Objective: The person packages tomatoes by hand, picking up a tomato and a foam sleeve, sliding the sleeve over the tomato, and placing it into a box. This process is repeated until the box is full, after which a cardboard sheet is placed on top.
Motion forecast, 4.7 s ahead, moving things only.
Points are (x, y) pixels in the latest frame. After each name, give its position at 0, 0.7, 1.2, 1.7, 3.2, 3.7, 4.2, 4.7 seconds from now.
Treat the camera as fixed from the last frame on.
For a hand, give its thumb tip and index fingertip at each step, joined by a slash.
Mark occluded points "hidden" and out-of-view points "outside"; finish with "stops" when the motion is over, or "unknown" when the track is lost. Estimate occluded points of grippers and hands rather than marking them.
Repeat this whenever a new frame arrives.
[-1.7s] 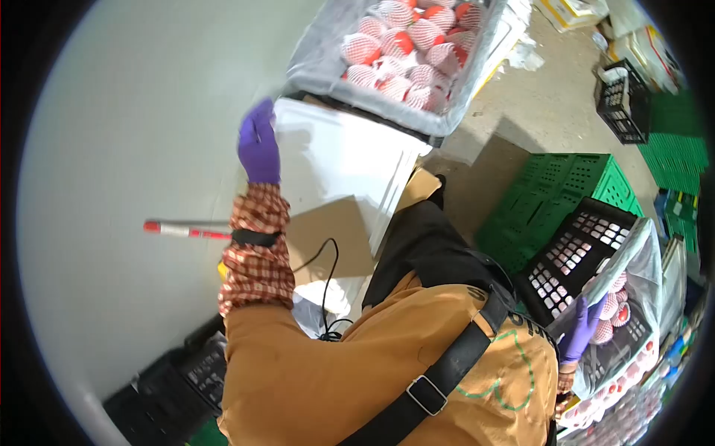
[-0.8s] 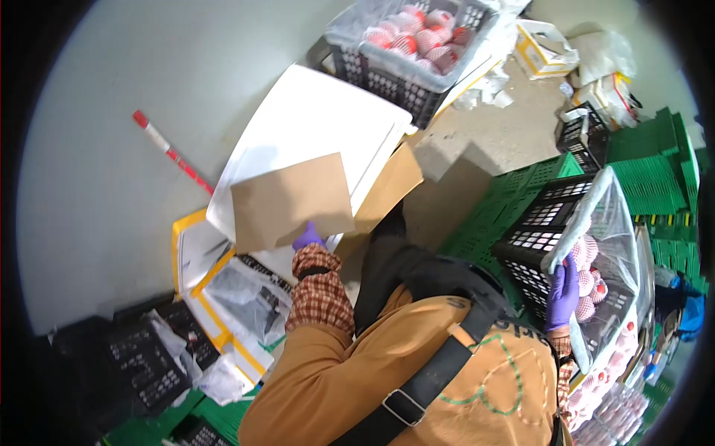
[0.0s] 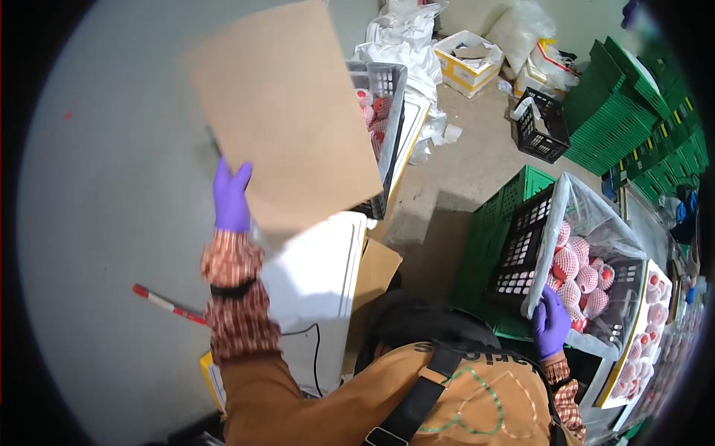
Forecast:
brown cardboard sheet: (288, 117) (342, 123) (357, 127) hidden (345, 125) stops
black crate with white liner: (573, 263) (571, 266) (572, 274) (560, 278) (565, 271) stops
white foam net sleeve: hidden hidden hidden hidden (616, 289) (596, 312) (613, 301) (621, 291)
left hand: (248, 164)/(240, 146) (310, 142)/(300, 120) (331, 129)/(325, 117) (595, 207)/(603, 185) (618, 317)/(610, 276) (598, 266)/(596, 274) (595, 271)/(596, 274) (613, 278)/(604, 289)
right hand: (542, 304)/(546, 286) (545, 297)/(548, 286) (549, 305)/(554, 286) (609, 319)/(613, 306) (625, 304)/(622, 282) (624, 314)/(611, 307) (638, 315)/(640, 295) (595, 326)/(621, 298)

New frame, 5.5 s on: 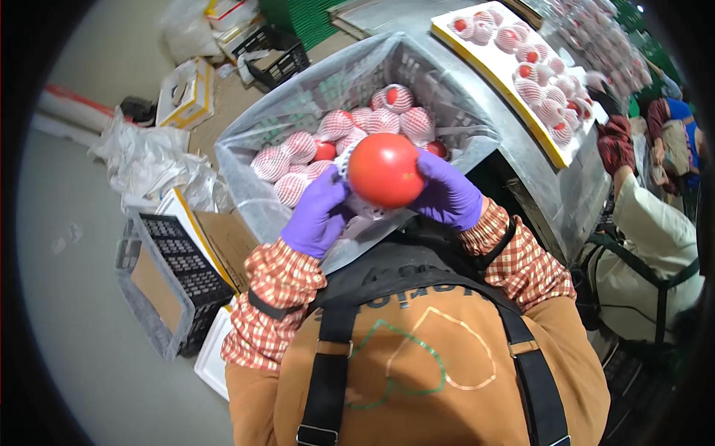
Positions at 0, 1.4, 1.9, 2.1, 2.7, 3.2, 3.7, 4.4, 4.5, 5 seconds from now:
red tomato: (385, 169) (504, 60) stops
white foam net sleeve: (360, 173) (502, 57) stops
red tomato: hidden (422, 126) (415, 125) (413, 105) (404, 104) (373, 123) (353, 125) (352, 138) (330, 143) (351, 142)
white foam net sleeve: hidden (423, 126) (417, 125) (413, 103) (409, 121) (388, 104) (415, 110) (399, 138) (389, 137) (423, 108)
left hand: (345, 183)/(356, 159) (422, 135)/(406, 107) (427, 128)/(418, 112) (421, 116)/(416, 103) (395, 149)/(401, 95) (379, 128)/(352, 111) (324, 133)/(344, 118) (321, 140)/(330, 132) (294, 150)/(319, 134) (308, 141)/(340, 124)
right hand: (421, 157)/(381, 148) (492, 73)/(467, 69) (466, 114)/(452, 97) (467, 111)/(456, 86) (422, 99)/(391, 103) (405, 134)/(389, 103) (442, 105)/(419, 96) (409, 142)/(396, 141) (416, 142)/(404, 141) (448, 97)/(418, 82)

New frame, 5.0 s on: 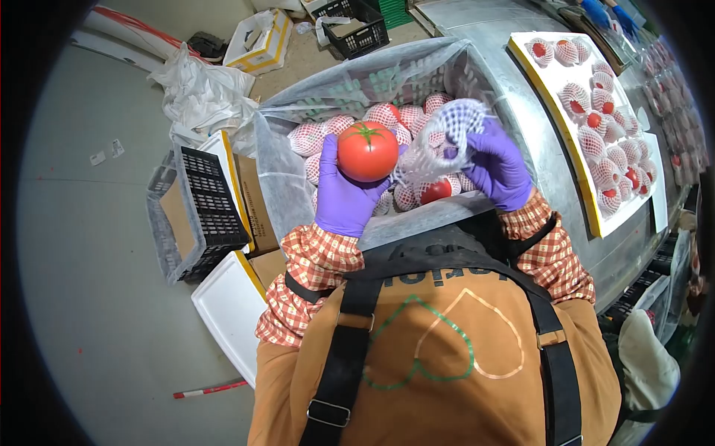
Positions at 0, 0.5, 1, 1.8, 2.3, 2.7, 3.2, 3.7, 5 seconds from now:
red tomato: (368, 152) (436, 147) (498, 140) (565, 70) (559, 70) stops
white foam net sleeve: (444, 139) (467, 108) (475, 138) (563, 61) (560, 66) stops
red tomato: hidden hidden hidden (478, 144) (459, 154) (460, 138) (414, 154) (401, 150) (517, 130)
white foam net sleeve: hidden hidden hidden (480, 147) (462, 150) (466, 133) (425, 136) (464, 160) (493, 125)
left hand: (324, 140)/(365, 128) (418, 141)/(428, 132) (465, 132)/(479, 131) (478, 126)/(482, 107) (460, 172)/(465, 137) (469, 159)/(457, 119) (432, 168)/(406, 123) (361, 123)/(412, 130) (493, 125)/(496, 107)
right hand: (478, 134)/(453, 107) (439, 172)/(450, 104) (537, 138)/(499, 121) (552, 70)/(572, 59) (551, 91)/(550, 73) (498, 146)/(502, 114) (441, 145)/(425, 129) (493, 152)/(472, 140) (551, 126)/(512, 116)

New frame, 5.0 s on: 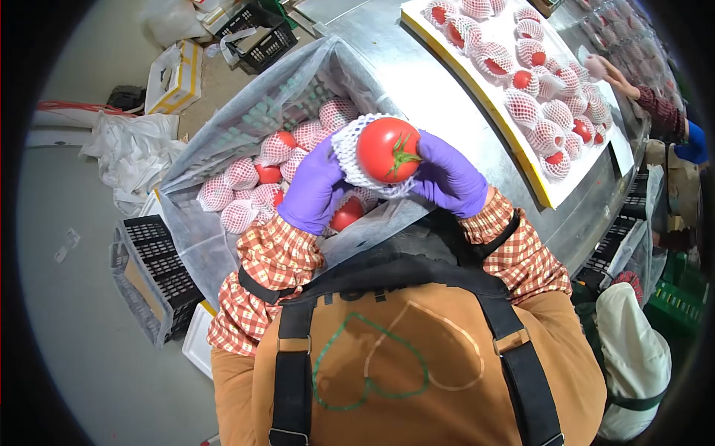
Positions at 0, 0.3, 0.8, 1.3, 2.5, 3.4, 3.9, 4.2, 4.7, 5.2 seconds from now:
red tomato: (389, 149) (402, 132) (485, 72) (524, 49) hidden hidden hidden hidden hidden hidden
white foam net sleeve: (355, 155) (396, 120) (484, 70) (522, 47) hidden hidden hidden hidden hidden hidden
red tomato: (346, 213) (346, 213) (346, 213) (343, 212) (295, 179) (292, 197) (301, 206) (336, 219) (372, 222) (380, 182)
white foam net sleeve: (337, 210) (337, 210) (337, 210) (334, 208) (312, 154) (363, 159) (351, 190) (354, 182) (330, 208) (378, 162)
left hand: (357, 155)/(364, 122) (371, 150)/(355, 101) (331, 179)/(328, 147) (337, 229)/(354, 186) (321, 205)/(274, 151) (248, 189)/(291, 172) (330, 226)/(275, 170) (318, 226)/(298, 176) (322, 205)/(335, 177) (372, 222)/(337, 172)
right hand: (426, 139)/(381, 132) (403, 147)/(399, 100) (511, 67)/(488, 59) (525, 54)/(525, 44) (307, 174)/(308, 141) (392, 192)/(386, 152) (370, 185)/(342, 175) (371, 203)/(337, 185) (414, 208)/(354, 185) (371, 187)/(374, 133)

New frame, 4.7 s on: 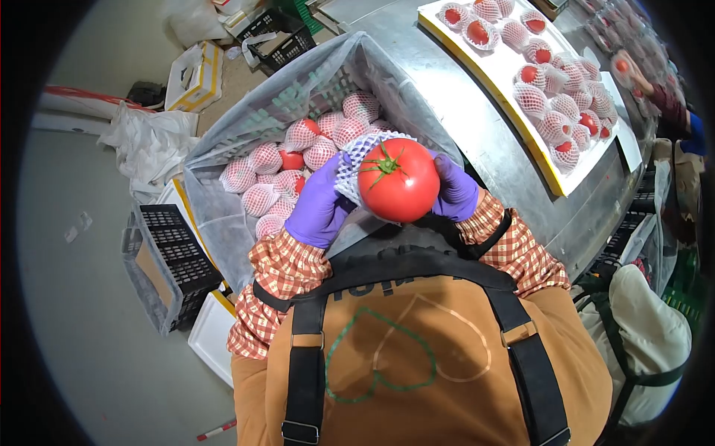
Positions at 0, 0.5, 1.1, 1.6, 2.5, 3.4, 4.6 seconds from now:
red tomato: (398, 180) (404, 137) (378, 125) (450, 85) (500, 60) stops
white foam net sleeve: (360, 165) (404, 119) (383, 107) (447, 91) (505, 61) stops
red tomato: hidden hidden hidden hidden (340, 165) (299, 170) (313, 169)
white foam net sleeve: hidden hidden hidden hidden (338, 162) (309, 147) (390, 102)
left hand: (351, 167)/(362, 145) (398, 181)/(372, 120) (392, 144)/(358, 97) (420, 99)/(418, 88) (352, 175)/(329, 152) (323, 194)/(275, 148) (336, 187)/(295, 143)
right hand: (438, 158)/(381, 149) (399, 141)/(400, 102) (416, 130)/(402, 102) (439, 109)/(451, 49) (415, 140)/(405, 105) (332, 169)/(311, 130) (398, 138)/(391, 117)

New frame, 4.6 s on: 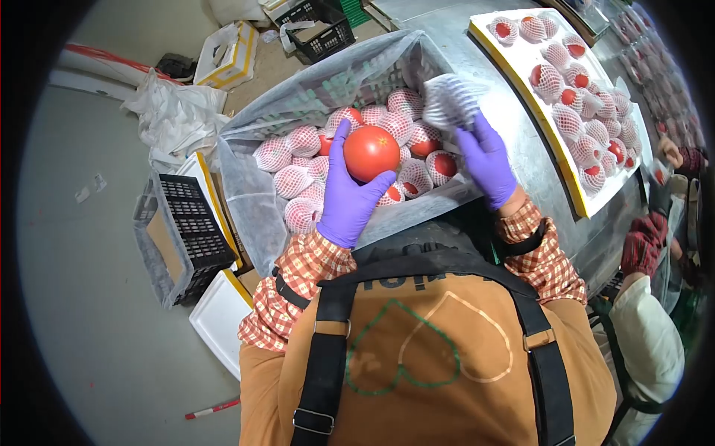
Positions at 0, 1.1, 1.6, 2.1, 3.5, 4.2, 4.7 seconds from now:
red tomato: (371, 154) (478, 167) (513, 76) (525, 46) hidden (518, 48) (518, 48)
white foam net sleeve: (451, 103) (447, 162) (505, 73) (523, 50) hidden (521, 54) (521, 54)
tomato in foam net: hidden hidden hidden (364, 146) (307, 178) (161, 246) (161, 246)
left hand: (394, 175)/(355, 125) (424, 160)/(420, 123) (492, 152)/(499, 106) (384, 162)/(374, 137) (307, 207)/(266, 168) (177, 178)/(158, 163) (358, 136)/(341, 108)
right hand: (455, 138)/(449, 117) (513, 159)/(466, 139) (498, 86)/(513, 56) (517, 49)/(527, 35) (363, 181)/(349, 156) (409, 173)/(392, 155) (432, 167)/(420, 148)

